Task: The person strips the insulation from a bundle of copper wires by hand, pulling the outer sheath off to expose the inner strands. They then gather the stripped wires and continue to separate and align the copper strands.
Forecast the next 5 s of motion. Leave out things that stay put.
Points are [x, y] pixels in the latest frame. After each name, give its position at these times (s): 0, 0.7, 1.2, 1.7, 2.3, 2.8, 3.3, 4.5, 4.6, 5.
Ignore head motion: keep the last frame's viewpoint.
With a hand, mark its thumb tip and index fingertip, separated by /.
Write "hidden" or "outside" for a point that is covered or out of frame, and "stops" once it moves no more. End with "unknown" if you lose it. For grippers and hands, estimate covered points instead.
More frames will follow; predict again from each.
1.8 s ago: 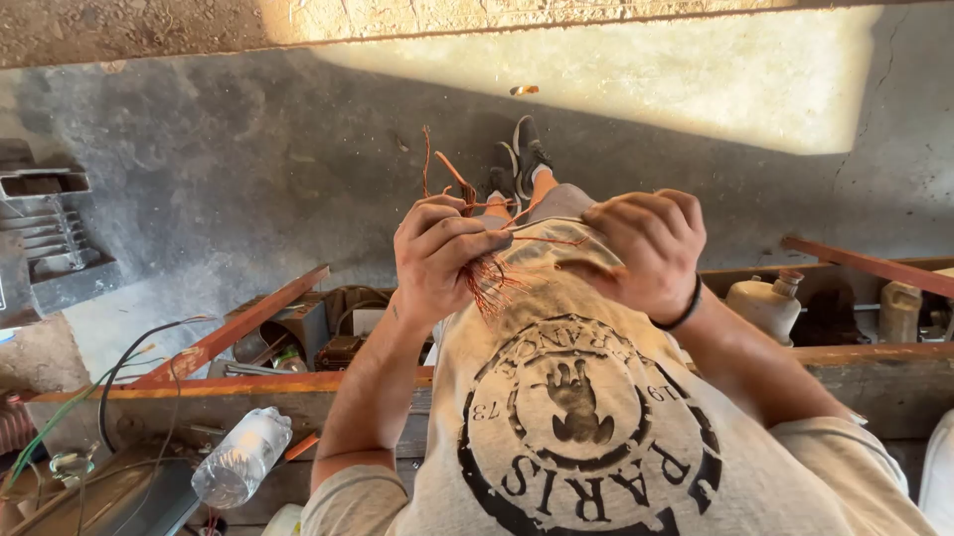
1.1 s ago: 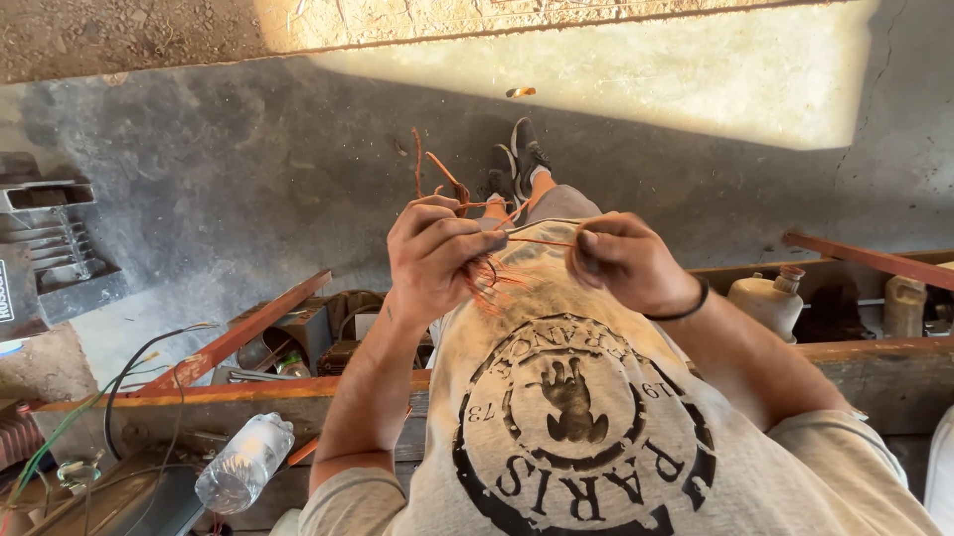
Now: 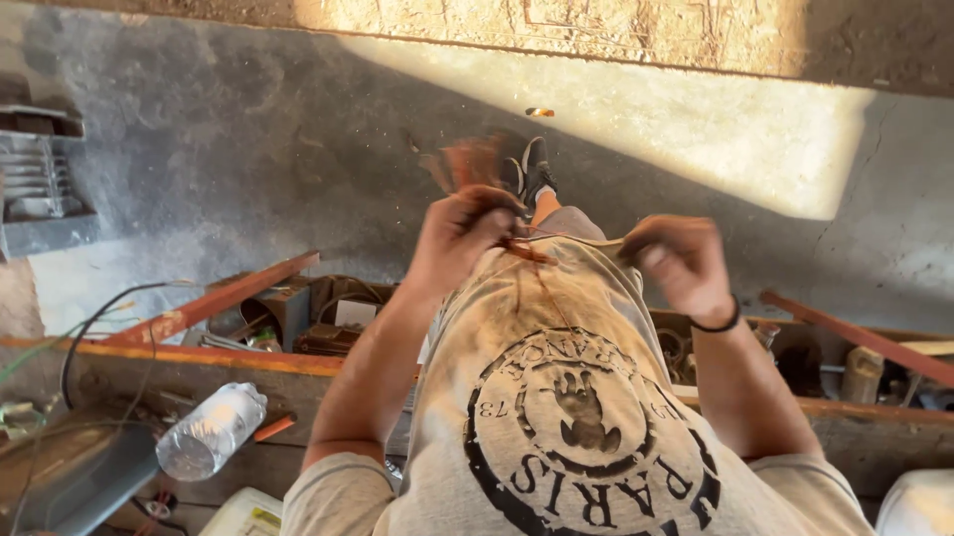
bundle of copper wires: [504, 223] [566, 238] stops
left hand: [513, 218]/[522, 217] [577, 243]/[569, 230] [556, 229]/[555, 230] [563, 230]/[553, 239] [567, 228]/[572, 222] [577, 226]/[577, 213] [571, 224]/[572, 221] [575, 229]/[565, 240] [575, 231]/[567, 240] [565, 224]/[568, 232]
right hand: [641, 254]/[614, 261] [581, 230]/[584, 226] [601, 220]/[598, 201] [566, 222]/[569, 222] [579, 211]/[577, 211] [579, 214]/[579, 210] [603, 210]/[612, 197] [566, 222]/[569, 209] [565, 223]/[567, 215] [564, 212]/[562, 212]

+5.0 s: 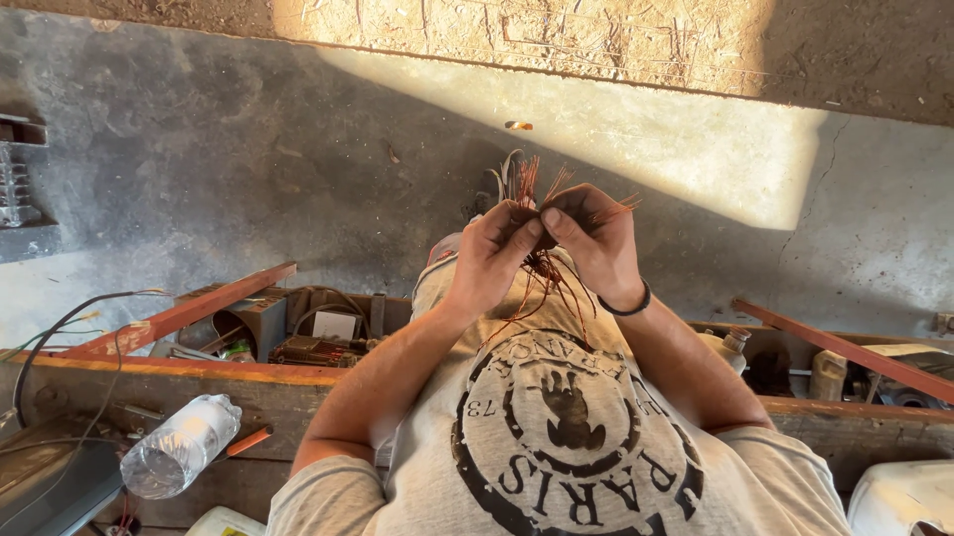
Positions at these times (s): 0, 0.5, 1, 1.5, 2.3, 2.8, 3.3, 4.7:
bundle of copper wires: [537, 238] [530, 236] [529, 240] [514, 230] [501, 242] [499, 246] [493, 243] [485, 240]
left hand: [542, 224]/[545, 232] [538, 215]/[544, 220] [536, 214]/[543, 231] [538, 218]/[541, 225] [543, 238]/[541, 233] [534, 241]/[526, 247] [528, 248]/[529, 246] [523, 243]/[519, 243]
right hand: [541, 212]/[540, 213] [551, 216]/[545, 215] [575, 211]/[552, 222] [581, 242]/[640, 248] [553, 262]/[564, 245] [549, 272]/[559, 252] [557, 269]/[576, 243] [573, 271]/[585, 261]

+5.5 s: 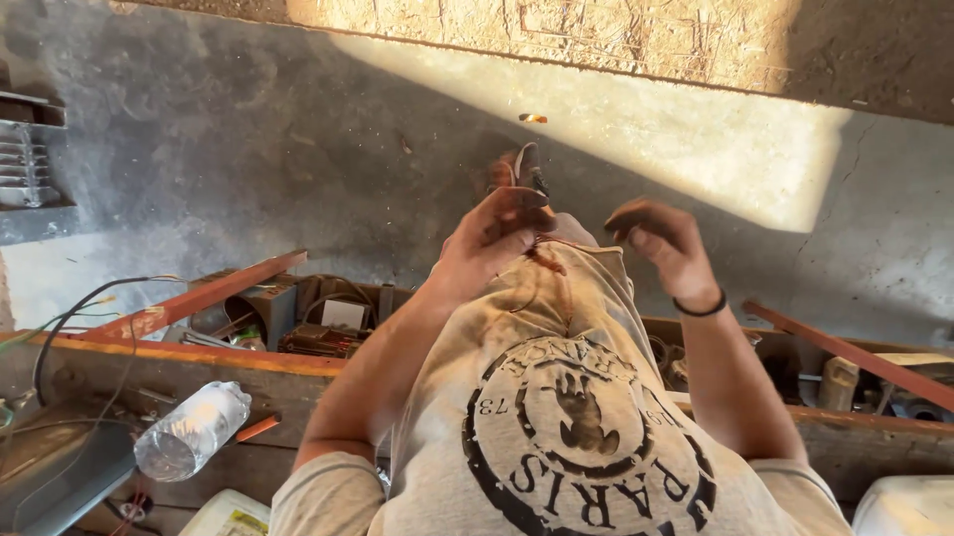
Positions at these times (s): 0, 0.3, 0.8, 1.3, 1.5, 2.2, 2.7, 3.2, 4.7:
bundle of copper wires: [525, 226] [556, 235] [546, 214] [539, 225] [540, 223] [543, 229] [549, 236] stops
left hand: [534, 244]/[541, 206] [555, 234]/[549, 212] [549, 199]/[549, 200] [546, 216]/[541, 210] [538, 200]/[542, 211] [554, 209]/[552, 229] [557, 220]/[549, 240] [554, 221]/[536, 248] [553, 221]/[546, 244]
right hand: [626, 234]/[605, 228] [565, 227]/[567, 210] [580, 193]/[582, 188] [555, 202]/[554, 197] [562, 195]/[563, 188] [561, 200]/[561, 194] [554, 208]/[553, 193] [543, 212]/[545, 198] [553, 199]/[551, 200]

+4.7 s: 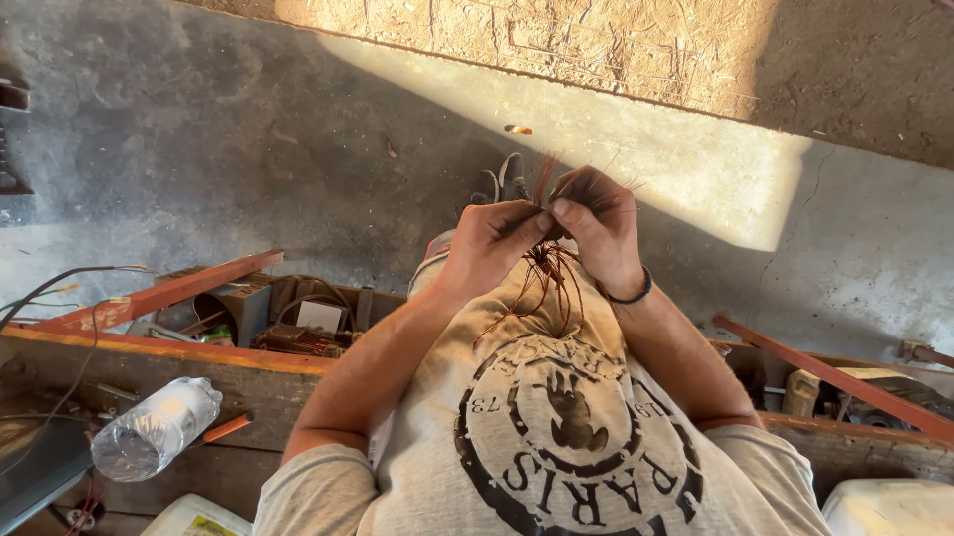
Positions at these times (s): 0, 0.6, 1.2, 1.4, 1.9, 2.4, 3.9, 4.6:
bundle of copper wires: [544, 238] [549, 243] [530, 215] [536, 219] [531, 230] [518, 237] [518, 238] [512, 243]
left hand: [552, 219]/[543, 241] [558, 236]/[558, 253] [556, 221]/[550, 198] [563, 238]/[571, 234] [552, 233]/[558, 235] [536, 236]/[549, 232] [536, 233]/[538, 235] [512, 221]/[518, 219]
right hand: [551, 198]/[548, 199] [593, 200]/[611, 167] [584, 204]/[582, 204] [587, 275]/[587, 314] [585, 286]/[583, 318] [579, 281]/[577, 310] [599, 282]/[615, 258] [560, 277]/[558, 288]

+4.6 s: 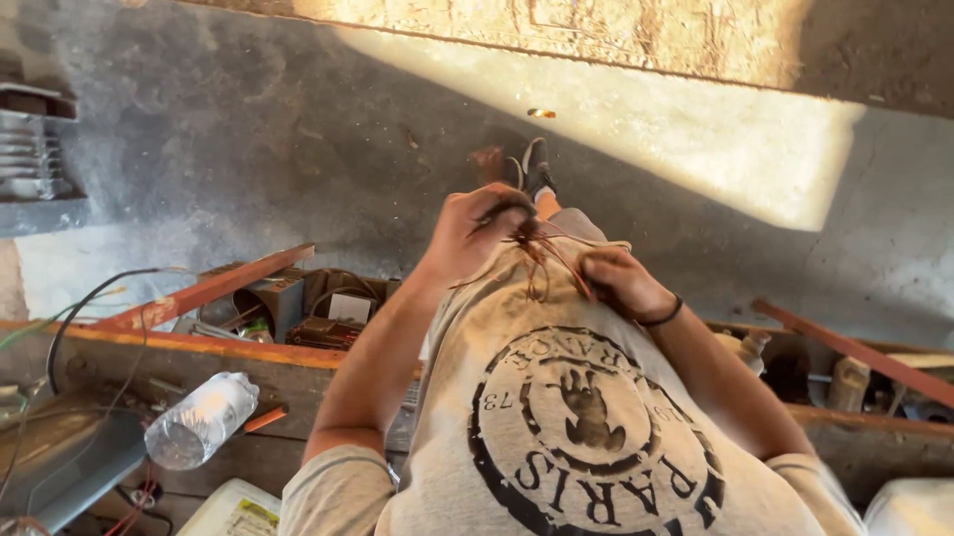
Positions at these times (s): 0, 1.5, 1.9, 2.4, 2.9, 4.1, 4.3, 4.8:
bundle of copper wires: [526, 235] [579, 240] stops
left hand: [525, 213]/[532, 210] [583, 220]/[577, 218] [590, 230]/[575, 227] [583, 213]/[572, 220] [591, 224]/[576, 228] [589, 219]/[585, 232] [584, 211]/[585, 227] [582, 206]/[582, 209]
right hand: [581, 267]/[579, 278] [605, 202]/[615, 185] [588, 214]/[586, 207] [605, 205]/[603, 200] [591, 209]/[585, 188] [588, 202]/[586, 199] [591, 198]/[589, 197] [603, 196]/[604, 193]

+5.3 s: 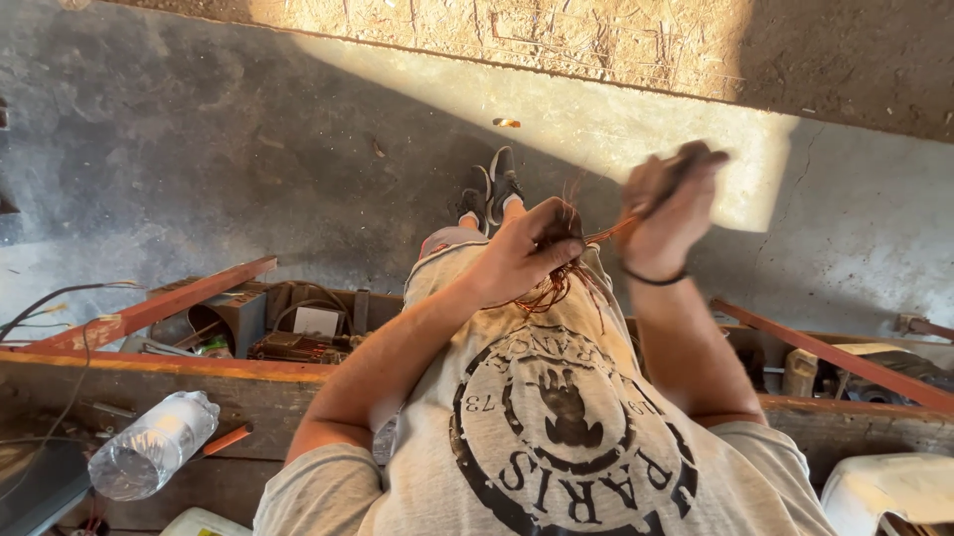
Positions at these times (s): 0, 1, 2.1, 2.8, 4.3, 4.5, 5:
bundle of copper wires: [563, 256] [539, 241] [555, 262] [554, 261] [545, 252] stops
left hand: [581, 248]/[578, 240] [563, 227]/[566, 219] [591, 254]/[590, 250] [585, 251]/[584, 247] [580, 235]/[578, 230] [583, 241]/[583, 235] [569, 244]/[572, 240]
right hand: [724, 166]/[674, 168] [580, 222]/[582, 219] [613, 283]/[606, 277] [613, 291]/[626, 272] [612, 261]/[625, 244] [645, 255]/[647, 293] [582, 204]/[588, 172]

